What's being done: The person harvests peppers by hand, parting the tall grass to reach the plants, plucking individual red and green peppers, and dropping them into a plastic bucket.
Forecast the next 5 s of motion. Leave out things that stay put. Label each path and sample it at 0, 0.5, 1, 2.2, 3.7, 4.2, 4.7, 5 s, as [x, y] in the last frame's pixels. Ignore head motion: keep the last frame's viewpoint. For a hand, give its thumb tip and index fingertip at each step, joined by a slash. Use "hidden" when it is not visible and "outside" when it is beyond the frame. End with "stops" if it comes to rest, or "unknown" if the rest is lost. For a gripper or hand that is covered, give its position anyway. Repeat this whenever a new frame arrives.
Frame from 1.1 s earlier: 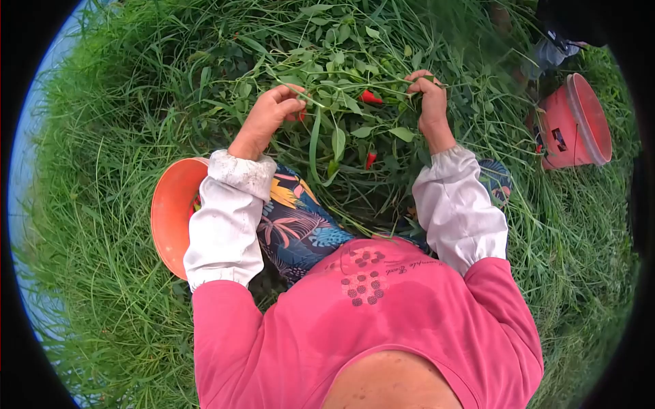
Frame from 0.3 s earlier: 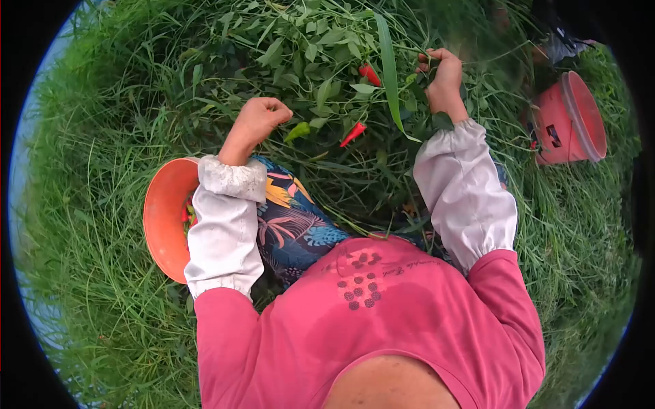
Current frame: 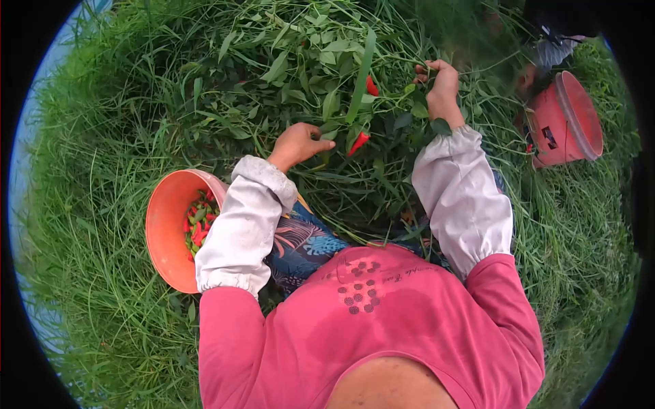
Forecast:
leafy pepper plant: [338, 72] [339, 74] [349, 68] [348, 72] [347, 113] [338, 78] [334, 82] [328, 91]
small green pepper: hidden [328, 195] hidden hidden [281, 126] hidden hidden hidden
left hand: [331, 147]/[318, 140] [325, 161]/[331, 165] [227, 172]/[233, 165] [310, 118]/[307, 115] [292, 128]/[293, 119] [223, 182]/[217, 169] [356, 145]/[357, 143] [349, 162]/[355, 158]
right hand: [430, 62]/[427, 61] [430, 64]/[426, 63] [444, 60]/[439, 61] [439, 65]/[435, 64] [442, 68]/[429, 69] [430, 62]/[424, 63] [414, 75]/[412, 76] [402, 82]/[401, 80]

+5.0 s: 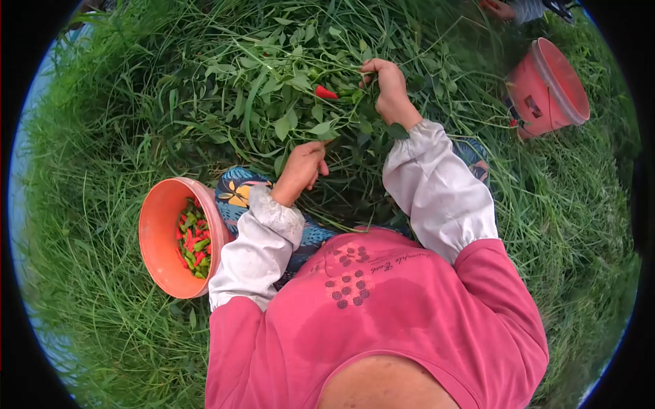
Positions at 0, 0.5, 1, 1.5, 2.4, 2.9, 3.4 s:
leafy pepper plant: [295, 84] [296, 72] [296, 76] [297, 81] [321, 72] [302, 72] [289, 84]
slender red pepper: [325, 129] [313, 132] [311, 135] hidden hidden hidden hidden
plump red pepper: [325, 93] [325, 93] [319, 117] [308, 118] [291, 121] hidden hidden
left hand: [324, 151]/[330, 146] [311, 107]/[315, 105] [314, 102]/[317, 105] [310, 145]/[317, 133] [302, 107]/[298, 109] [251, 97]/[247, 90] [265, 89]/[260, 85]
right hand: [367, 65]/[366, 64] [364, 70]/[362, 70] [365, 77]/[364, 74] [365, 66]/[363, 65] [345, 134]/[345, 125] [350, 127]/[350, 119] [351, 129]/[350, 121]

